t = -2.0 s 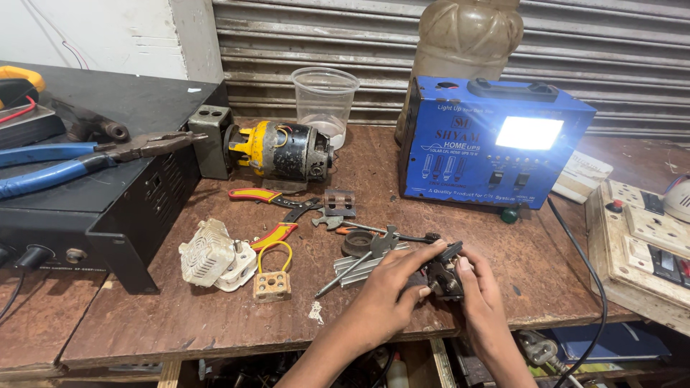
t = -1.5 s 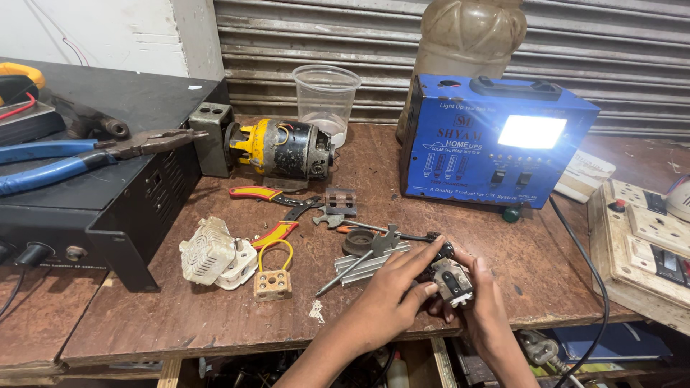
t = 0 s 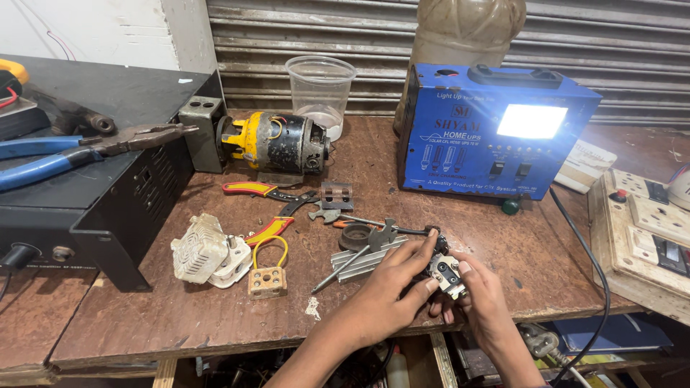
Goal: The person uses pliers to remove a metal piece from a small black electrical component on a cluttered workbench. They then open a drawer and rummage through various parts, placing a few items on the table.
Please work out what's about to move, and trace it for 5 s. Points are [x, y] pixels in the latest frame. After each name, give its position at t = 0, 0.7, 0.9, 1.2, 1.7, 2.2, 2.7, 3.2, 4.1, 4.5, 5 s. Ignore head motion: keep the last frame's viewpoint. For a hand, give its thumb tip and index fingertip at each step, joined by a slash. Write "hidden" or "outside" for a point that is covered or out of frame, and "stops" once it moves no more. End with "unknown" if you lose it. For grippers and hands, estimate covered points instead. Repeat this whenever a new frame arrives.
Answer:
left hand: [434, 286]/[435, 233] [435, 284]/[434, 231] [433, 282]/[429, 231] [428, 274]/[420, 226] [438, 290]/[451, 244] [433, 279]/[446, 245] [436, 281]/[445, 252] [451, 303]/[443, 249] [434, 288]/[439, 247] stops
right hand: [464, 266]/[444, 253] [463, 265]/[446, 253] [460, 262]/[441, 255] [464, 255]/[439, 276] [464, 251]/[442, 274] [467, 255]/[440, 284] [472, 258]/[443, 282] [476, 255]/[447, 271] [456, 271]/[440, 249] [457, 263]/[437, 248] [461, 264]/[445, 248]

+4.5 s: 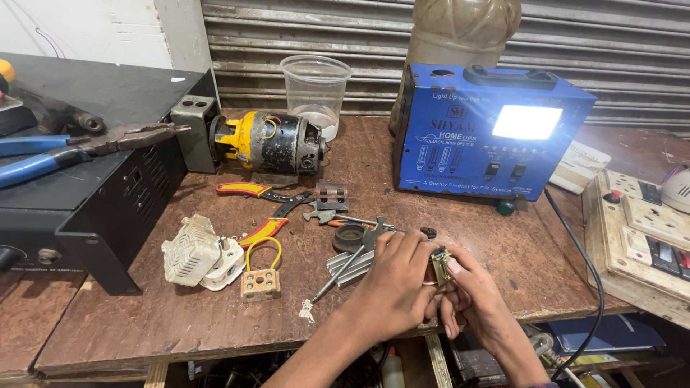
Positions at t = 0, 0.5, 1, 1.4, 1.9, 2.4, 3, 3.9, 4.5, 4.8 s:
left hand: [430, 289]/[437, 246] [430, 293]/[438, 248] [429, 294]/[439, 253] [434, 289]/[441, 245] [424, 281]/[441, 242] [427, 280]/[464, 244] [414, 273]/[438, 245] [414, 270]/[437, 252] [413, 271]/[440, 243] [411, 268]/[438, 244]
right hand: [452, 263]/[433, 249] [456, 264]/[441, 249] [459, 265]/[434, 244] [461, 259]/[439, 249] [432, 278]/[433, 255] [436, 275]/[435, 265] [439, 273]/[433, 258] [440, 273]/[438, 263] [440, 274]/[443, 250] [438, 275]/[441, 251]

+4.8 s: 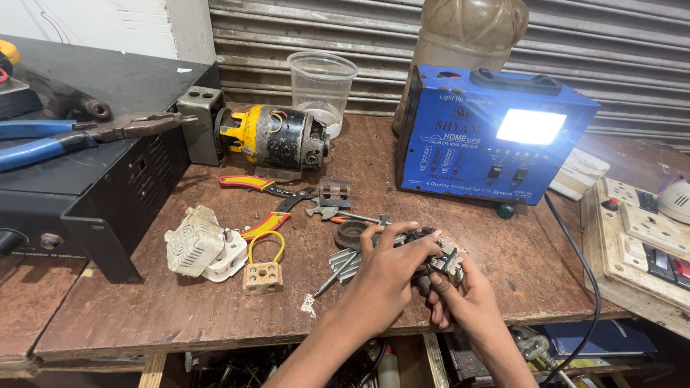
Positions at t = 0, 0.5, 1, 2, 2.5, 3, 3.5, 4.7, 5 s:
black relay with copper coil: [443, 262] [445, 263] [443, 265] [443, 251] [450, 245] [467, 245] [478, 239] stops
left hand: [408, 269]/[437, 245] [412, 272]/[440, 244] [408, 272]/[438, 242] [406, 257]/[427, 230] [409, 249]/[417, 227] [413, 253]/[418, 232] [422, 267]/[433, 253] outside outside
right hand: [434, 276]/[437, 253] [437, 279]/[440, 257] [434, 281]/[435, 262] [440, 266]/[443, 255] [485, 241]/[462, 262] [504, 249]/[476, 253] [481, 251]/[475, 248] [420, 320]/[403, 251] [424, 317]/[415, 247]

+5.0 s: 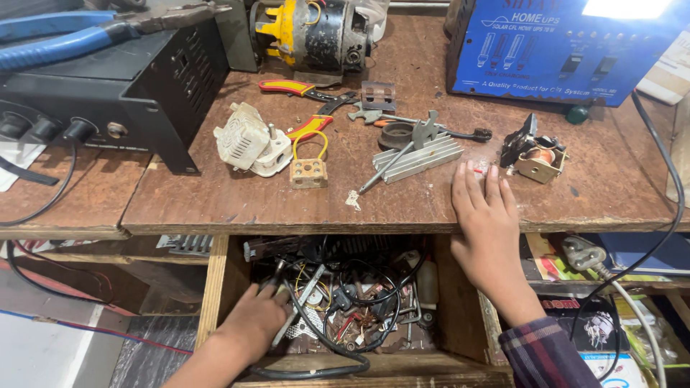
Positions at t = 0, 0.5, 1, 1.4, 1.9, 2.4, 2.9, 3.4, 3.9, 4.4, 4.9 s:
black soldering iron with cord: [271, 285] [271, 285] [271, 285] [271, 285] [271, 285] [271, 285] [271, 285] [271, 285] [313, 272] [338, 270] [352, 276]
long silver metal bar: [300, 303] [300, 303] [315, 301] [310, 294] [304, 292] [323, 279] [323, 279] [323, 279] [369, 312] [426, 291] [422, 305]
long dark bracket: [280, 248] [280, 248] [280, 248] [280, 248] [280, 248] [280, 248] [280, 248] [280, 248] [324, 274] [361, 296] [392, 290]
left hand: [258, 338]/[281, 318] [282, 340]/[286, 316] [301, 349]/[288, 339] [296, 339]/[280, 331] [287, 334]/[276, 322] [293, 331]/[291, 321] [324, 316]/[311, 287] [326, 318]/[319, 298] [387, 321]/[377, 301] [465, 318]/[434, 286] [367, 344]/[366, 283]

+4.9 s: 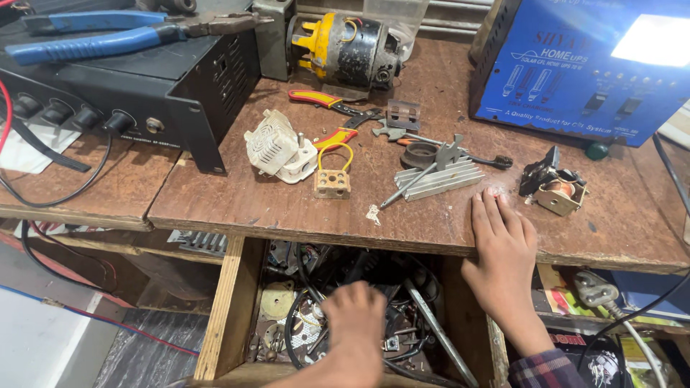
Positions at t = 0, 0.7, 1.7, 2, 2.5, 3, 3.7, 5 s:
flat oval metal plate: [277, 303] [277, 303] hidden hidden hidden hidden [324, 200] [311, 201]
black soldering iron with cord: [354, 289] [374, 301] stops
long dark bracket: [387, 308] [439, 303] [459, 338] stops
left hand: [362, 361]/[366, 298] [488, 360]/[438, 309] [293, 300]/[298, 285] [294, 314]/[301, 287] [293, 314]/[293, 286] [283, 319]/[292, 300] [289, 226]/[305, 205] [316, 317]/[291, 311]
right hand: [476, 260]/[480, 197] [482, 252]/[483, 192] [487, 252]/[488, 194] [487, 253]/[491, 195] [484, 254]/[488, 194] [483, 256]/[490, 195] [485, 251]/[489, 191] [488, 253]/[492, 194]

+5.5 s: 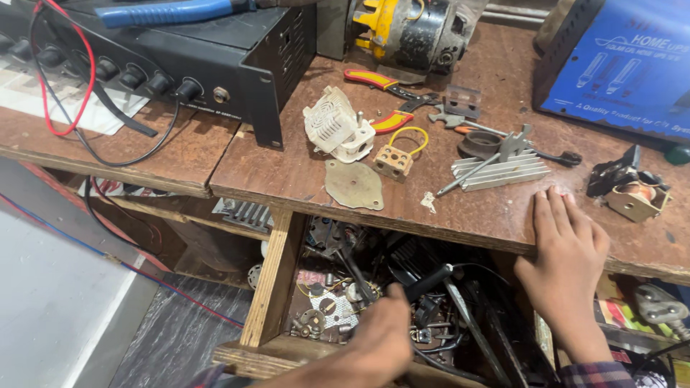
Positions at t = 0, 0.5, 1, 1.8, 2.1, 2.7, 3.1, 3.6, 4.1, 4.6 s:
round white plastic cap: [355, 292] [355, 292] [355, 292] [355, 292] [355, 292] [356, 284] [356, 277] [357, 269] [388, 201] [394, 185]
black soldering iron with cord: [420, 287] [438, 321] [434, 327] stops
left hand: [394, 312]/[390, 296] [551, 288]/[517, 264] [588, 320]/[543, 288] [639, 377]/[589, 362] outside [348, 311]/[349, 286] [335, 298]/[344, 293] [342, 274]/[349, 257] [360, 243]/[379, 207] [368, 225]/[394, 186]
right hand: [527, 255]/[542, 194] [525, 254]/[548, 193] [494, 257]/[555, 189] [530, 280]/[545, 193] [532, 279]/[541, 195] [545, 275]/[526, 199] [542, 273]/[524, 198] [534, 274]/[524, 199] stops

